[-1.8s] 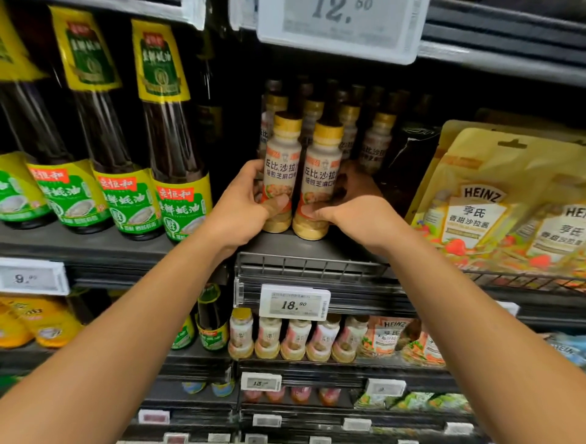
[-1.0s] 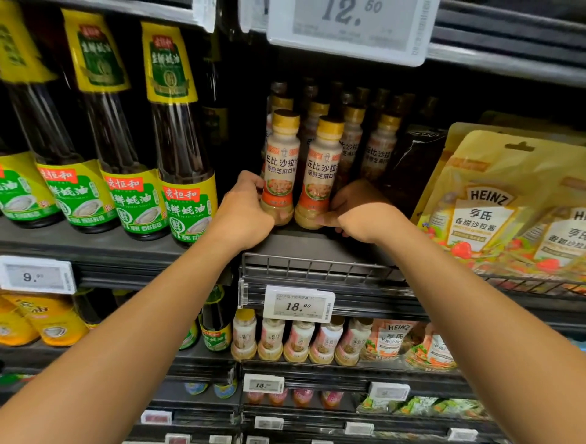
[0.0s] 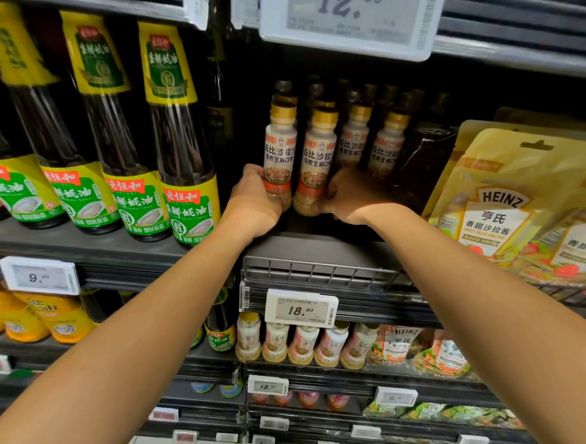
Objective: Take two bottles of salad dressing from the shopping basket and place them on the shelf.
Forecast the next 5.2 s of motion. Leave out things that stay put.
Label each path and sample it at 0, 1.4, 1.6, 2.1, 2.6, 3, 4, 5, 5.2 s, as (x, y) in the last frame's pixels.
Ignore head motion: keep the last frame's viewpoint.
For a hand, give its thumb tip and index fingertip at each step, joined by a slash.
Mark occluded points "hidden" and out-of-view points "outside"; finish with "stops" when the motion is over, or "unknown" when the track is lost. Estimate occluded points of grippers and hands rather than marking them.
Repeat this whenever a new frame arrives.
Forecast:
left hand: (285, 198)/(268, 174) outside outside outside outside outside outside outside outside
right hand: (310, 203)/(322, 198) outside outside outside outside outside outside outside outside

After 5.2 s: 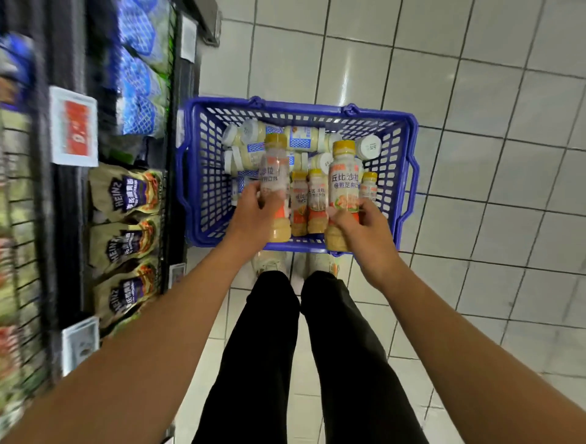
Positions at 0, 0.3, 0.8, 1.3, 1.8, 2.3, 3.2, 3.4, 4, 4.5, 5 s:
yellow-capped salad dressing bottle: (343, 195) (409, 188) hidden hidden hidden hidden hidden hidden hidden hidden hidden
left hand: (282, 189)/(279, 190) (300, 191)/(278, 173) unknown
right hand: (328, 208)/(333, 199) (370, 223)/(372, 195) unknown

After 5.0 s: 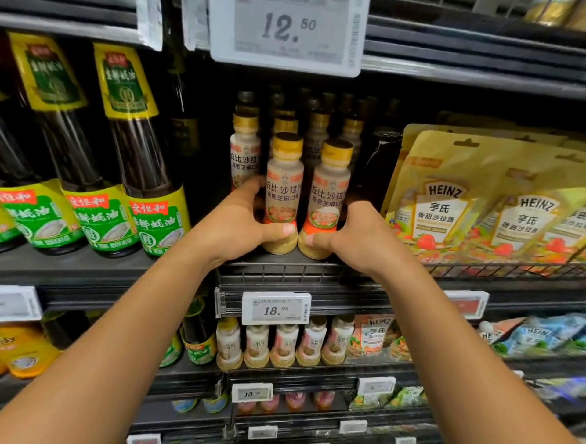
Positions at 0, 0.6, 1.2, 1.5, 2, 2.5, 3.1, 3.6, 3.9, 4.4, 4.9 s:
yellow-capped salad dressing bottle: (283, 193) (285, 191) (289, 190) (322, 187) (339, 183) (353, 175) (353, 173) (354, 176) (354, 176) hidden hidden
yellow-capped salad dressing bottle: (326, 199) (319, 173) (320, 168) (318, 164) (318, 164) (318, 164) (318, 164) (318, 164) (318, 164) hidden hidden
left hand: (294, 228)/(280, 179) (291, 229)/(277, 194) (295, 240)/(282, 206) (327, 237)/(309, 201) (316, 234)/(321, 222) (316, 231)/(321, 229) (319, 219)/(328, 212) (342, 214)/(354, 196) (462, 287)/(478, 271) outside outside
right hand: (299, 235)/(321, 216) (301, 213)/(312, 187) (311, 209)/(317, 195) (312, 239)/(305, 237) (290, 235)/(313, 239) (303, 227)/(316, 231) (306, 223)/(320, 238) (345, 249)/(343, 247) (474, 308)/(465, 303) outside outside

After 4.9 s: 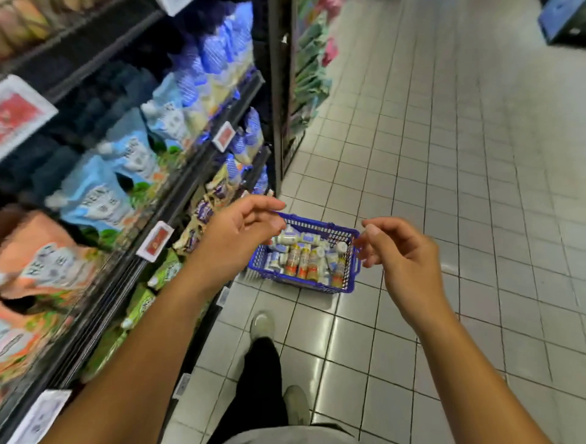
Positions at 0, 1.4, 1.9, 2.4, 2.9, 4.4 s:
yellow-capped salad dressing bottle: (292, 260) (292, 260) (292, 262) (302, 242) (307, 196) outside
yellow-capped salad dressing bottle: (312, 265) (312, 265) (311, 266) (319, 242) (329, 200) outside
left hand: (278, 221)/(282, 208) (293, 260)/(290, 260) (297, 268)/(290, 263) (308, 245)/(304, 245) (311, 202)/(306, 200) outside
right hand: (370, 228)/(361, 227) (317, 265)/(318, 267) (305, 268)/(309, 272) (312, 246)/(318, 249) (326, 204)/(329, 206) outside

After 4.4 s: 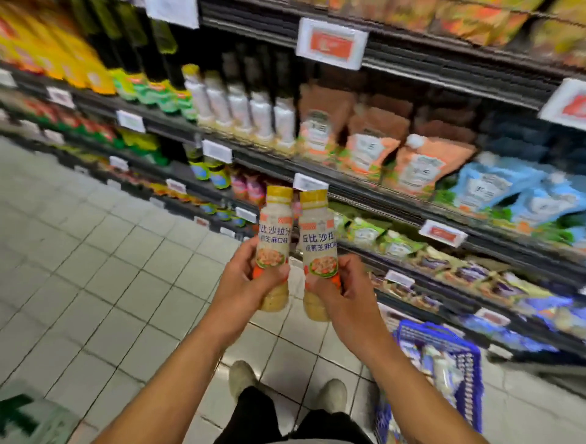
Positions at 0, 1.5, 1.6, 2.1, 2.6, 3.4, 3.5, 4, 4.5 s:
yellow-capped salad dressing bottle: (273, 247) outside outside outside outside outside outside outside outside
yellow-capped salad dressing bottle: (319, 254) outside outside outside outside outside outside outside hidden
left hand: (290, 269)/(282, 240) outside outside outside outside outside outside outside (270, 93)/(273, 83)
right hand: (307, 277)/(318, 267) outside outside outside outside outside outside outside (274, 103)/(275, 98)

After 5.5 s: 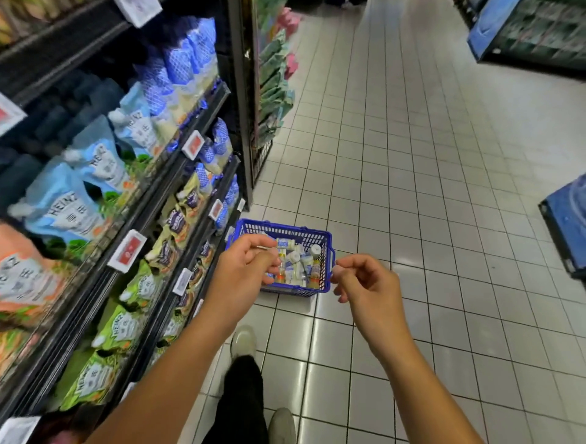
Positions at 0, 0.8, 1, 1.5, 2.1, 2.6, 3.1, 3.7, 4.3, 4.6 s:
yellow-capped salad dressing bottle: hidden (280, 262) (280, 262) (280, 262) (281, 264) (284, 247) (280, 197) (244, 129) (137, 190) outside
yellow-capped salad dressing bottle: (314, 274) (314, 274) (314, 274) (314, 274) (310, 273) (302, 260) (297, 210) (268, 132) (161, 165) (31, 320)
left hand: (270, 254)/(275, 247) (276, 185)/(279, 183) (280, 205)/(282, 204) (282, 265)/(279, 265) (285, 274)/(281, 274) (288, 258)/(286, 260) (286, 213)/(285, 215) (257, 149)/(249, 150) (170, 200)/(131, 208) (63, 382)/(2, 404)
right hand: (337, 269)/(334, 267) (326, 211)/(323, 209) (323, 227)/(323, 229) (309, 276)/(313, 278) (303, 278)/(313, 278) (298, 264)/(298, 262) (295, 214)/(296, 214) (272, 140)/(269, 129) (181, 184)/(161, 166) (75, 340)/(29, 310)

